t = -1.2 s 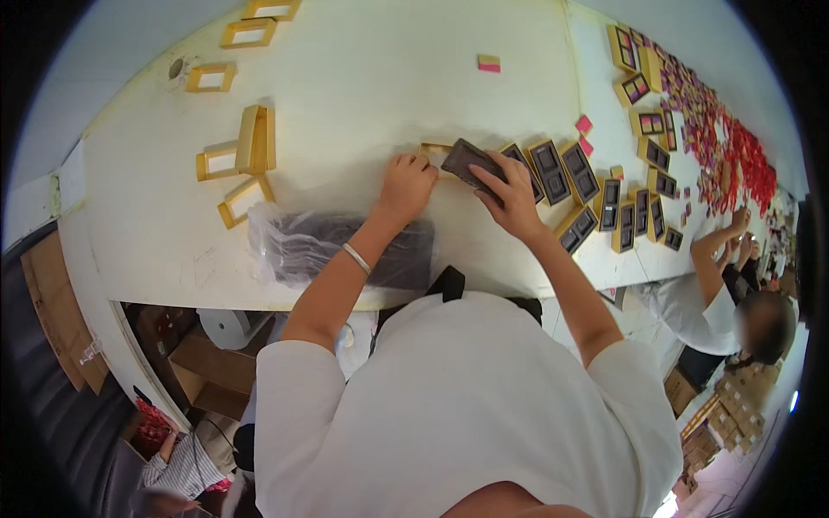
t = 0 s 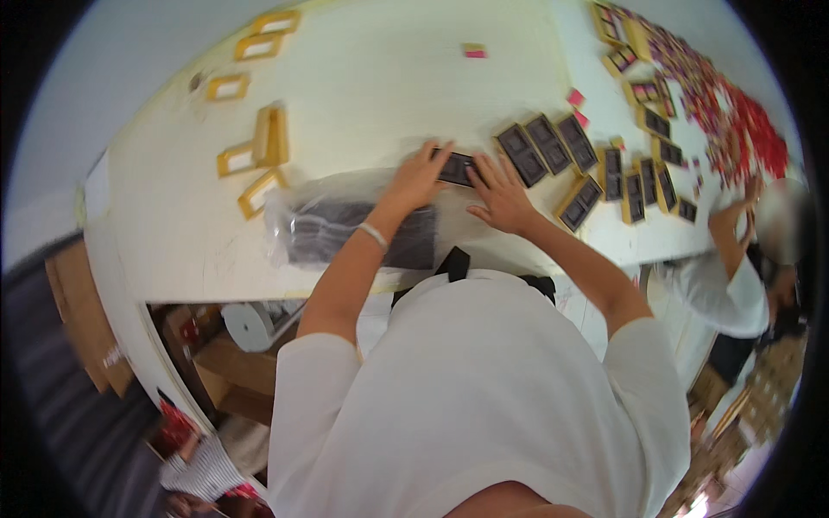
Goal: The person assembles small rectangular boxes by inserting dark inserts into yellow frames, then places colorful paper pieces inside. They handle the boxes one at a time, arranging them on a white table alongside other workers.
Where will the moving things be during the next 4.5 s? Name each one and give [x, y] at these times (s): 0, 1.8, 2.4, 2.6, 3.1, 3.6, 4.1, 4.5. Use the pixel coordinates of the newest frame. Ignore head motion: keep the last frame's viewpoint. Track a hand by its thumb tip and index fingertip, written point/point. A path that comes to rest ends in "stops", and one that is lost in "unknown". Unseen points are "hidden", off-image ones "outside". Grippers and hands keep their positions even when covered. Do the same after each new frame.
clear plastic bag of dark inserts: [356, 231] [415, 205] [402, 197] stops
stack of dark inserts: hidden [342, 278] [272, 241] [276, 241] [288, 216] [288, 186] [326, 156] [321, 158]
yellow box frame: [456, 170] [515, 146] stops
dark insert tray: [456, 167] [516, 145] stops
yellow box frame: [267, 136] [267, 136] [267, 136] [273, 131] [357, 120] [339, 123] stops
dark insert tray: hidden hidden hidden hidden hidden [300, 173] [359, 128] [352, 137]
left hand: [444, 186]/[449, 145] [325, 276]/[334, 273] [267, 249]/[269, 222] [268, 250]/[275, 222] [278, 227]/[290, 199] [278, 186]/[285, 169] [318, 144]/[332, 137] [314, 147]/[327, 140]
right hand: [470, 206]/[471, 170] [389, 247]/[359, 211] [293, 182]/[276, 154] [286, 133]/[265, 131] [342, 146]/[334, 137] [302, 182]/[316, 150] [355, 144]/[366, 117] [362, 159]/[358, 118]

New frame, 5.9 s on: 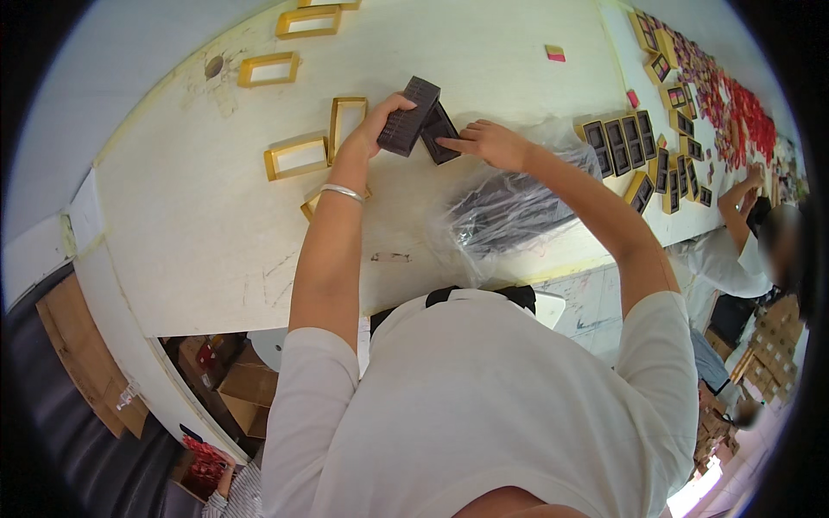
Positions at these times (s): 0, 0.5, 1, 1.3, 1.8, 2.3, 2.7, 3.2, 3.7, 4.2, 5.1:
stack of dark inserts: [408, 117] [401, 117] [402, 116] [399, 118] [403, 128] [383, 160] [307, 140] [335, 148] [351, 143] [366, 157] [373, 162]
yellow box frame: [439, 133] [433, 138] [431, 139] [427, 139] [446, 132] [481, 123] stops
dark insert tray: [439, 133] [433, 138] [431, 139] [427, 139] [446, 130] [483, 122] stops
yellow box frame: [347, 126] [347, 126] [347, 126] [347, 126] [347, 126] [347, 126] [347, 126] [387, 126] [397, 123] [406, 132] [404, 128]
dark insert tray: hidden hidden hidden hidden hidden hidden [371, 140] [390, 127] [394, 121] [404, 131] [404, 128]
left hand: [411, 101]/[417, 104] [403, 102]/[411, 108] [403, 101]/[411, 109] [400, 103]/[408, 107] [404, 119]/[405, 102] [374, 156]/[347, 141] [299, 124]/[309, 118] [325, 127]/[347, 129] [377, 106]/[375, 94] [389, 121]/[387, 102] [395, 123]/[385, 104]
right hand: [472, 151]/[440, 139] [460, 157]/[436, 149] [457, 167]/[433, 157] [451, 163]/[430, 155] [461, 153]/[461, 130] [405, 156]/[408, 132] [380, 141]/[390, 121] [395, 140]/[405, 115] [398, 140]/[405, 116] [417, 157]/[404, 129] [417, 168]/[414, 137]

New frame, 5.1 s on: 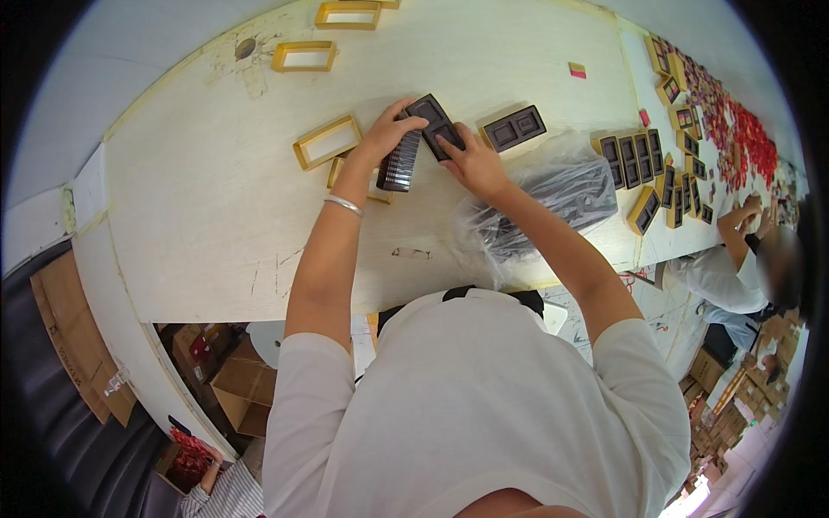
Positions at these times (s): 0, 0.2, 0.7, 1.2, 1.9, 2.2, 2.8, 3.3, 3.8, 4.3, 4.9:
stack of dark inserts: [400, 158] [401, 154] [385, 189] [293, 216] [339, 203] [343, 204] [381, 208] [358, 194] [273, 187] [302, 171] [308, 165]
yellow box frame: [361, 181] [361, 181] [361, 181] [361, 181] [373, 190] [377, 189] [505, 148] stops
dark insert tray: hidden hidden hidden [379, 181] [380, 185] [381, 185] [508, 148] stops
yellow box frame: [328, 142] [328, 142] [328, 142] [328, 142] [328, 142] [328, 142] [328, 142] [328, 142] [328, 142] [335, 156] [347, 162]
dark insert tray: hidden hidden hidden hidden hidden hidden hidden hidden [326, 143] [334, 155] [349, 161]
left hand: [426, 122]/[415, 103] [410, 110]/[399, 95] [361, 179]/[366, 171] [274, 211]/[293, 190] [332, 186]/[339, 181] [340, 189]/[345, 179] [372, 196]/[355, 175] [342, 192]/[353, 188] [253, 170]/[274, 161] [298, 148]/[309, 145] [311, 141]/[322, 142]
right hand: [442, 168]/[441, 138] [440, 171]/[439, 135] [393, 194]/[393, 162] [386, 202]/[381, 170] [408, 201]/[377, 188] [407, 206]/[385, 194] [396, 212]/[394, 171] [366, 188]/[366, 166] [352, 151]/[334, 139] [381, 155]/[348, 142] [391, 164]/[374, 155]

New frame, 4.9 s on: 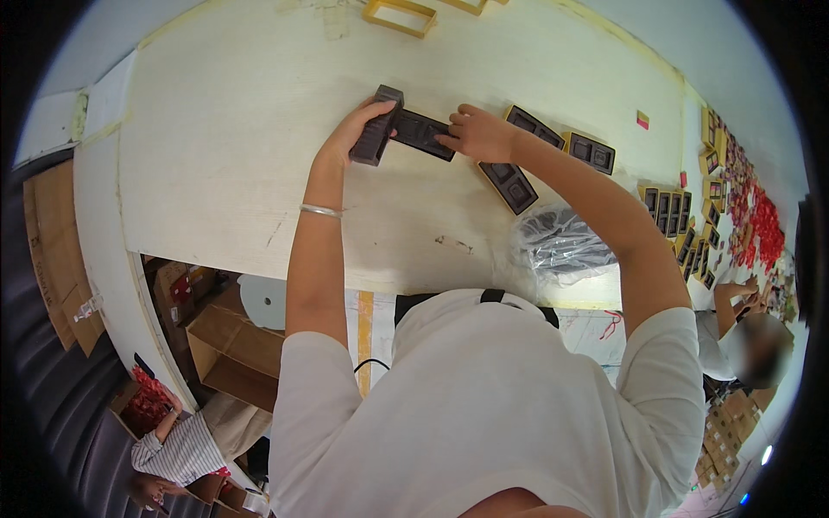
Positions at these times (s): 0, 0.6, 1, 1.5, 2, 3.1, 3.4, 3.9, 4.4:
stack of dark inserts: [376, 126] [436, 143] [384, 190] [400, 219] [462, 218] [435, 145] stops
yellow box frame: [535, 128] [602, 121] [622, 116] stops
dark insert tray: [535, 128] [602, 121] [625, 116] stops
yellow box frame: [422, 135] [544, 123] [561, 126] stops
dark insert tray: [422, 135] [548, 122] [564, 126] stops
yellow box frame: outside outside outside [479, 128] [496, 184] [496, 184] [495, 186] [482, 173] [478, 176]
yellow box frame: [464, 5] [464, 5] outside [446, 159] hidden [495, 234] stops
yellow box frame: [399, 16] [399, 16] [399, 16] [433, 193] [435, 240] stops
left hand: [391, 102]/[395, 106] [428, 119]/[440, 109] [374, 168]/[382, 149] [389, 196]/[397, 171] [447, 205]/[442, 185] [455, 152]/[445, 127] [454, 152]/[448, 127] [445, 155]/[445, 131] [443, 157]/[443, 132]
right hand: [458, 151]/[443, 136] [564, 143]/[557, 116] [423, 4]/outside [447, 174]/[423, 139] [471, 233]/[471, 196] [486, 197]/[484, 169] [507, 204]/[495, 179] [507, 191]/[487, 177] [509, 191]/[490, 180]

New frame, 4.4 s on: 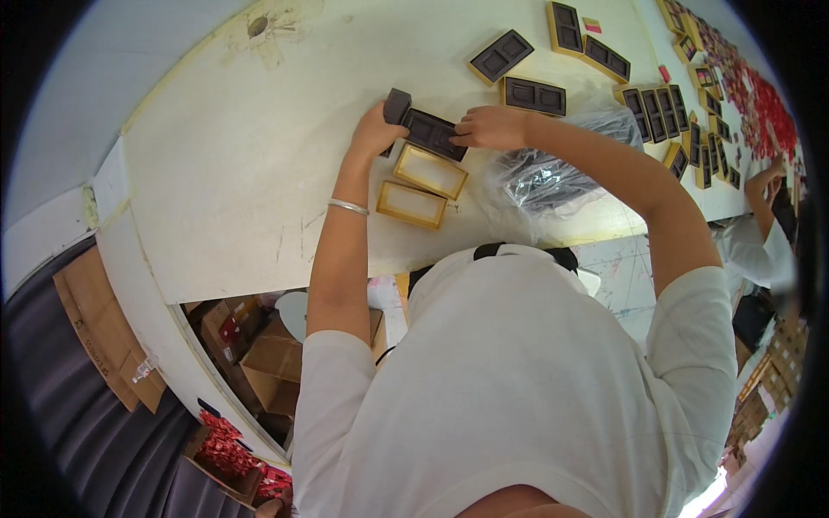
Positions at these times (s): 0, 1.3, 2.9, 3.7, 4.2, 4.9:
stack of dark inserts: [394, 119] [414, 147] [402, 147] [399, 154] [409, 198] [410, 201]
yellow box frame: [435, 136] [453, 96] stops
dark insert tray: [435, 135] [454, 96] stops
yellow box frame: [430, 171] [430, 171] [426, 157] [426, 147] [427, 136] [427, 136]
dark insert tray: hidden hidden [428, 154] [429, 144] [427, 136] [427, 136]
left hand: [406, 132]/[399, 110] [393, 144]/[393, 142] [412, 126]/[409, 120] [403, 130]/[398, 124] [388, 188]/[393, 183] [401, 191]/[383, 174]
right hand: [477, 141]/[454, 137] [430, 145]/[424, 124] [452, 171]/[433, 155] [438, 178]/[427, 150] [421, 229]/[405, 177] [440, 226]/[417, 204]

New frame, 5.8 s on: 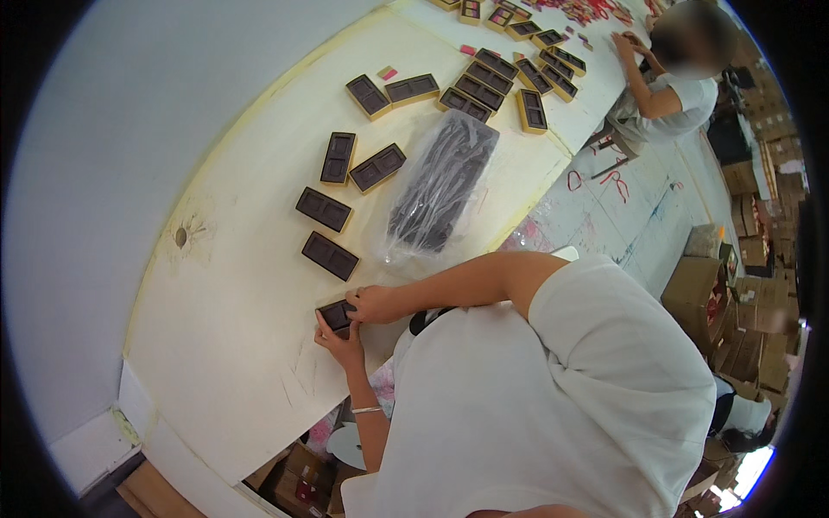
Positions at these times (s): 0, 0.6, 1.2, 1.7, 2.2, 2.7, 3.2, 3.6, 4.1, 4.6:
clear plastic bag of dark inserts: [440, 184] [440, 184] [463, 186] [266, 458] [294, 339] [305, 323] stops
stack of dark inserts: [337, 315] [334, 309] [341, 290] [338, 305] [339, 212] [424, 158] stops
yellow box frame: [465, 106] [465, 106] [465, 106] [465, 106] [465, 106] [465, 106] [465, 106] [477, 95] [487, 112] [487, 112]
dark insert tray: [465, 105] [465, 105] [465, 105] [465, 105] [465, 105] [465, 105] [465, 105] [478, 95] [487, 112] [487, 112]
yellow box frame: [377, 168] [377, 168] [377, 168] [377, 168] [377, 168] [377, 168] [458, 116] [498, 87] stops
dark insert tray: [377, 167] [377, 167] [377, 167] [377, 167] [377, 167] [377, 167] [459, 115] [498, 87] stops
yellow box frame: [324, 208] [324, 208] [324, 208] [324, 208] [345, 147] [368, 109] stops
dark insert tray: [324, 208] [324, 208] [324, 208] [324, 208] [345, 147] [367, 108] stops
yellow box frame: [330, 255] [330, 255] [330, 255] [330, 255] [351, 179] [423, 129] [448, 117] [471, 100] stops
dark insert tray: [330, 255] [330, 255] [330, 255] [330, 255] [351, 179] [422, 129] [447, 117] [470, 100] stops
yellow box frame: [337, 315] [335, 309] [343, 290] [339, 304] [339, 212] [424, 157] stops
yellow box with dark insert: [496, 63] [496, 63] [496, 63] [496, 63] [496, 63] [496, 63] [496, 63] [496, 63] [482, 58] [474, 58]
yellow box with dark insert: [556, 63] [556, 63] [556, 63] [556, 63] [556, 63] [556, 63] [556, 63] [556, 63] [539, 50] [536, 58]
left hand: [356, 318]/[314, 312] [360, 314]/[317, 315] [422, 241]/[424, 240] [214, 512]/[209, 500] [330, 365]/[334, 364] [438, 213]/[406, 198] [488, 145]/[456, 124] [510, 92]/[485, 72] [514, 80]/[494, 61] [508, 65]/[498, 57]
right hand: [367, 321]/[355, 312] [397, 262]/[375, 241] [497, 155]/[494, 137] [385, 310]/[349, 296] [343, 242]/[318, 219] [497, 124]/[494, 92] [539, 95]/[533, 73] [520, 92]/[513, 72] [548, 67]/[544, 54] [555, 60]/[551, 45]

